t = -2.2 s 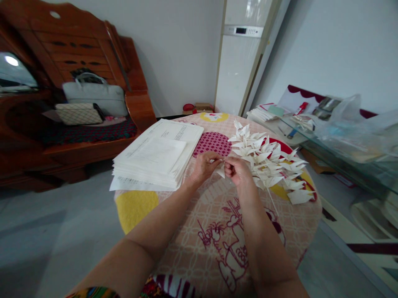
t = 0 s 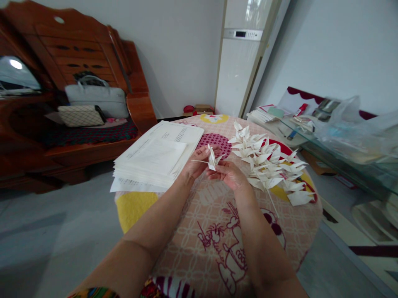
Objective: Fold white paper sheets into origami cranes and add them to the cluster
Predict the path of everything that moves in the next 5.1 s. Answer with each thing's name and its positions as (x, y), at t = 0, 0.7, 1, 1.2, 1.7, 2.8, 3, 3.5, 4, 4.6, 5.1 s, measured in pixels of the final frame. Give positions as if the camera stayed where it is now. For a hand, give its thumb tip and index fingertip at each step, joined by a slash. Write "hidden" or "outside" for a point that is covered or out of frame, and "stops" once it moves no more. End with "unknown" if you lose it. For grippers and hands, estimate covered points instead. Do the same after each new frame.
white origami crane: (212, 160) (220, 153) (221, 153) (220, 154) (219, 151) (215, 152) (217, 151) (216, 155) (216, 155) (217, 154) (220, 153)
left hand: (211, 150)/(216, 147) (218, 158)/(219, 152) (219, 158)/(219, 150) (219, 158)/(219, 149) (217, 157)/(215, 150) (217, 160)/(213, 155) (219, 160)/(216, 155) (218, 162)/(215, 156) (218, 163)/(218, 153) (220, 163)/(219, 149) (221, 156)/(223, 149)
right hand: (214, 167)/(211, 166) (221, 159)/(223, 159) (223, 159)/(224, 158) (222, 159)/(223, 157) (219, 158)/(222, 156) (219, 161)/(217, 167) (219, 160)/(217, 167) (229, 159)/(223, 148) (223, 159)/(217, 160) (224, 161)/(219, 163) (225, 161)/(220, 165)

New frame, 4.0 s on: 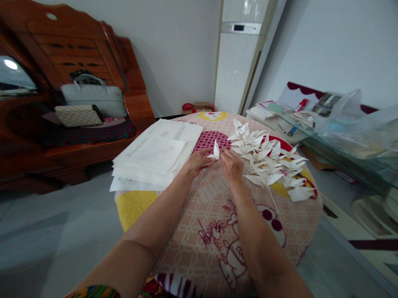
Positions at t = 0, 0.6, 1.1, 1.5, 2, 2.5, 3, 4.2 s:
white origami crane: (215, 152) (217, 151) (219, 151) (219, 145) (227, 162) (231, 172) stops
left hand: (218, 160)/(217, 150) (220, 160)/(219, 147) (220, 153)/(222, 146) (218, 148)/(219, 149) (228, 160)/(221, 170) (229, 175)/(225, 176) (228, 173)/(227, 177) (226, 171)/(230, 173)
right hand: (222, 156)/(216, 158) (223, 158)/(218, 161) (224, 158)/(219, 162) (224, 155)/(220, 161) (233, 172)/(227, 177) (233, 184)/(228, 187) (232, 184)/(227, 188) (235, 183)/(228, 188)

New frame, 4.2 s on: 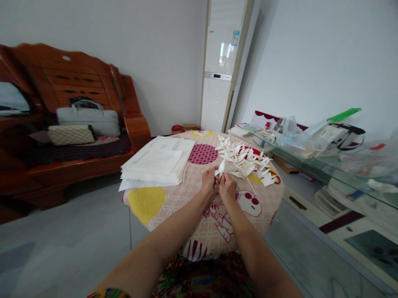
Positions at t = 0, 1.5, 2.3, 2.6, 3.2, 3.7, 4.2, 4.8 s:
white origami crane: (221, 169) (224, 169) (223, 171) (224, 171) (224, 171) (246, 173) (255, 177) (252, 177)
right hand: (224, 176)/(219, 181) (229, 177)/(225, 171) (228, 175)/(226, 175) (228, 176)/(226, 175) (229, 176)/(226, 176) (249, 180)/(247, 180) (259, 183)/(256, 183) (258, 183)/(256, 181)

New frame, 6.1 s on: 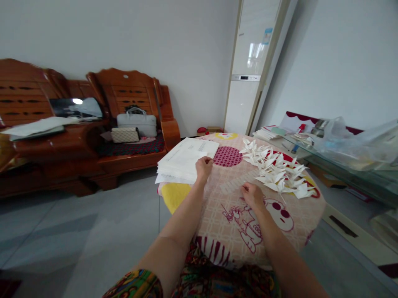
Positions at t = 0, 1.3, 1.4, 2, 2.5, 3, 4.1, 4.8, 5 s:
left hand: (211, 162)/(213, 162) (190, 162)/(191, 164) (188, 161)/(189, 161) (176, 164)/(176, 160) (185, 162)/(187, 158) (198, 171)/(197, 163) (196, 167)/(201, 165) (207, 168)/(203, 164) (207, 168)/(203, 164)

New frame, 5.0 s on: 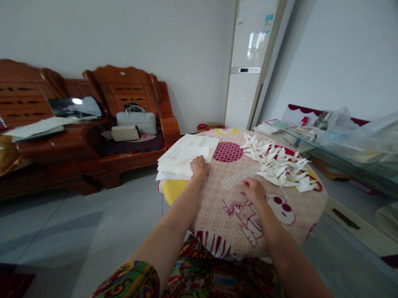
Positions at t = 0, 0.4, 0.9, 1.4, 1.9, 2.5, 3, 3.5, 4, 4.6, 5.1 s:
white square paper sheet: (192, 157) (192, 157) (192, 157) (194, 155) (199, 152) (226, 173) (227, 177) (227, 176) (196, 139) (194, 153) (194, 157)
white square paper sheet: hidden hidden hidden hidden hidden hidden hidden (236, 189) (232, 175) stops
left hand: (207, 163)/(203, 160) (208, 161)/(202, 158) (207, 161)/(203, 158) (204, 159)/(201, 156) (204, 155)/(203, 157) (240, 184)/(238, 188) (239, 181)/(239, 179) (236, 179)/(236, 182) (194, 138)/(196, 137) (199, 153)/(201, 156) (231, 167)/(243, 153)
right hand: (242, 183)/(243, 188) (243, 183)/(242, 187) (242, 182)/(241, 187) (242, 182)/(241, 187) (242, 183)/(242, 187) (243, 177)/(241, 182) (243, 179)/(241, 182) (244, 180)/(242, 182) (250, 179)/(248, 179) (249, 179)/(248, 180) (246, 178)/(245, 181)

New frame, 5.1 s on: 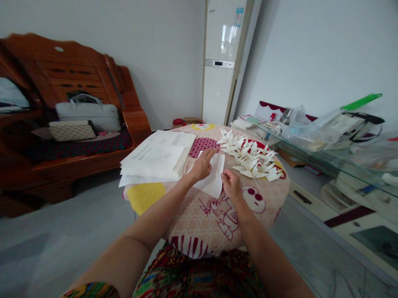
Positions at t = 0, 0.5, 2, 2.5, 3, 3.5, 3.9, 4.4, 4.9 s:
white square paper sheet: (210, 175) (209, 175) (211, 179) (214, 190) (214, 177) (212, 180) stops
left hand: (207, 165)/(218, 150) (210, 162)/(221, 148) (195, 178)/(200, 173) (193, 196)/(208, 190) (200, 183)/(199, 183) (199, 181)/(202, 174) stops
right hand: (222, 175)/(222, 178) (221, 175)/(221, 178) (230, 186)/(224, 178) (231, 198)/(225, 197) (228, 181)/(225, 176) (225, 178)/(222, 176) stops

